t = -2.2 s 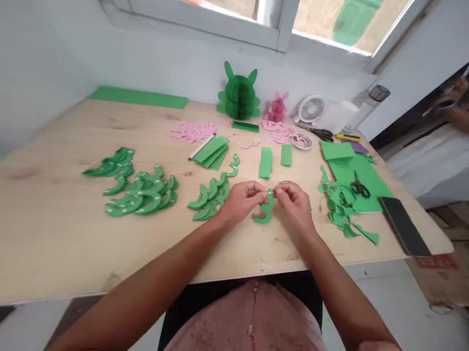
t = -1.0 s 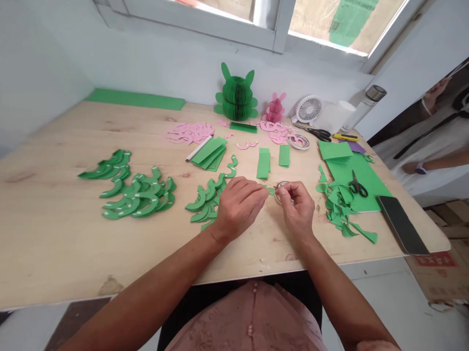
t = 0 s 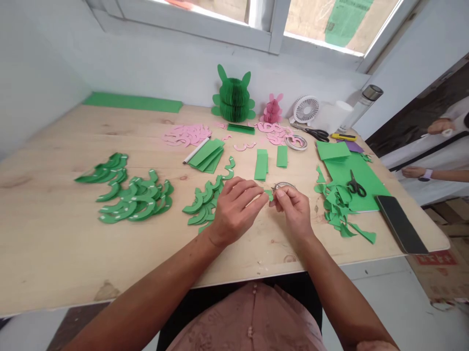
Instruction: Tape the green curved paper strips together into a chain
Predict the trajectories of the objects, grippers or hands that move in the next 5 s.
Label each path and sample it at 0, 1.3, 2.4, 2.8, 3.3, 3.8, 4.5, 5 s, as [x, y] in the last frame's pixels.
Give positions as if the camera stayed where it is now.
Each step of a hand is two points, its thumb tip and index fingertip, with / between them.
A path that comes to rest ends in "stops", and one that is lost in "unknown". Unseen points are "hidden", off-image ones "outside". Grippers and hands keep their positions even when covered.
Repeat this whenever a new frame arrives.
green wavy paper strip: [268, 195] [264, 179] [256, 176] [257, 176] [256, 176] [256, 175] [257, 176] [250, 186]
left hand: [262, 199]/[270, 203] [266, 194]/[265, 202] [261, 195]/[260, 198] [261, 195]/[261, 198] [261, 194]/[260, 198] [263, 194]/[261, 196] [258, 192]/[256, 185] [237, 182]/[240, 168]
right hand: [278, 191]/[273, 203] [271, 194]/[271, 203] [270, 198]/[265, 197] [270, 198]/[266, 196] [270, 198]/[266, 196] [267, 198]/[264, 198] [271, 196]/[270, 198] [266, 202]/[267, 205]

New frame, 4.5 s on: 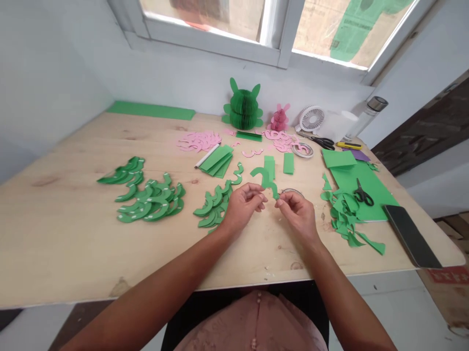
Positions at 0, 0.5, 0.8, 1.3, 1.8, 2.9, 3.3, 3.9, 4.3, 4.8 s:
green wavy paper strip: [267, 182] [259, 191] [260, 189] [269, 188] [281, 195] [274, 184] stops
left hand: [267, 197]/[265, 191] [248, 187]/[251, 174] [244, 185]/[249, 172] [255, 186]/[256, 180] [270, 204]/[269, 202] [273, 200]/[267, 201] [272, 198]/[270, 200] [272, 199]/[272, 201] [272, 199]/[272, 201] [268, 195]/[271, 199]
right hand: [279, 202]/[279, 204] [275, 208]/[275, 210] [276, 206]/[278, 210] [286, 197]/[287, 198] [299, 189]/[300, 190] [278, 201]/[279, 202] [279, 200]/[280, 204] stops

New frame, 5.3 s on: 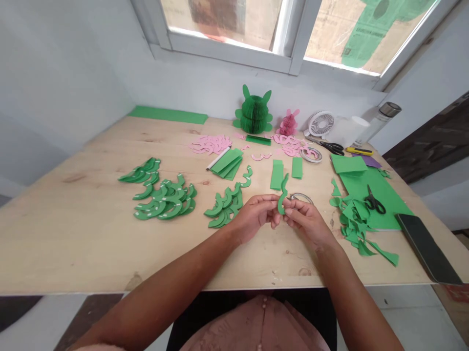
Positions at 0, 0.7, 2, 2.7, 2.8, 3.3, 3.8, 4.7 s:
green wavy paper strip: [283, 194] [282, 198] [280, 210] [284, 198] [286, 201] [282, 199] [276, 214] [273, 218]
left hand: [280, 205]/[287, 207] [287, 211]/[282, 218] [284, 204]/[279, 209] [284, 206]/[283, 204] [286, 207]/[284, 205] [284, 204]/[283, 199] [282, 203]/[282, 202] [284, 206]/[283, 205]
right hand: [284, 210]/[285, 213] [288, 204]/[287, 209] [289, 204]/[287, 209] [284, 208]/[284, 215] [284, 208]/[284, 215] [285, 208]/[280, 205] stops

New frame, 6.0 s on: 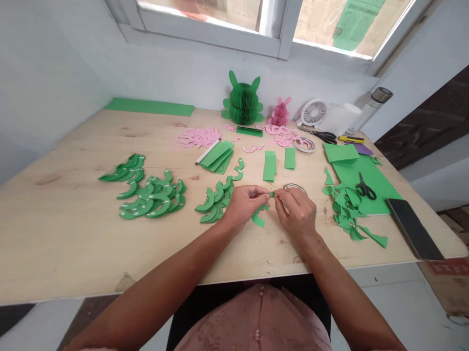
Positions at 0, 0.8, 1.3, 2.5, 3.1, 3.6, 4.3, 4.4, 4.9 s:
right hand: [279, 198]/[274, 195] [278, 197]/[273, 197] [280, 197]/[276, 201] [278, 199]/[274, 196] [278, 197]/[275, 201] [282, 196]/[277, 201] [286, 190]/[285, 187] [287, 190]/[286, 188] [291, 194]/[290, 198]

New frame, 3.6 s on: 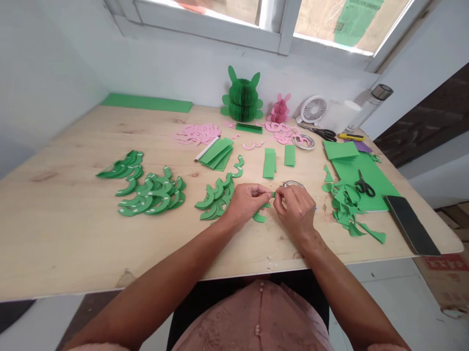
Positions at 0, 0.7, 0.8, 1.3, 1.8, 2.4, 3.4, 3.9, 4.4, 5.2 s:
right hand: [282, 193]/[277, 198] [286, 187]/[285, 184] [287, 187]/[286, 185] [291, 191]/[290, 195] [289, 186]/[290, 188] [318, 174]/[310, 184] [317, 180]/[314, 179] [317, 179]/[312, 180] [312, 174]/[308, 184] [312, 176]/[308, 176]

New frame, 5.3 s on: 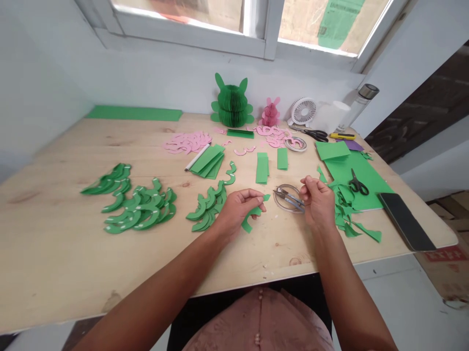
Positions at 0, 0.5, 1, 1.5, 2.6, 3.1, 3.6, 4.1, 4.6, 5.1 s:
green wavy paper strip: [254, 212] [257, 212] [260, 208] [260, 207] [267, 203] [271, 204] stops
left hand: [267, 200]/[265, 200] [268, 200]/[267, 202] [266, 196]/[268, 204] [268, 200]/[268, 201] [264, 194]/[269, 198] [272, 209]/[271, 199] [272, 207]/[270, 198] [272, 207]/[270, 197] [277, 210]/[273, 202] [276, 208]/[272, 203]
right hand: [306, 177]/[303, 182] [271, 198]/[269, 204] [274, 197]/[274, 201] [276, 196]/[273, 195] [282, 192]/[277, 193] [285, 190]/[279, 192] [283, 191]/[278, 192] [283, 193]/[279, 195] [279, 196]/[278, 200] [278, 195]/[277, 200]

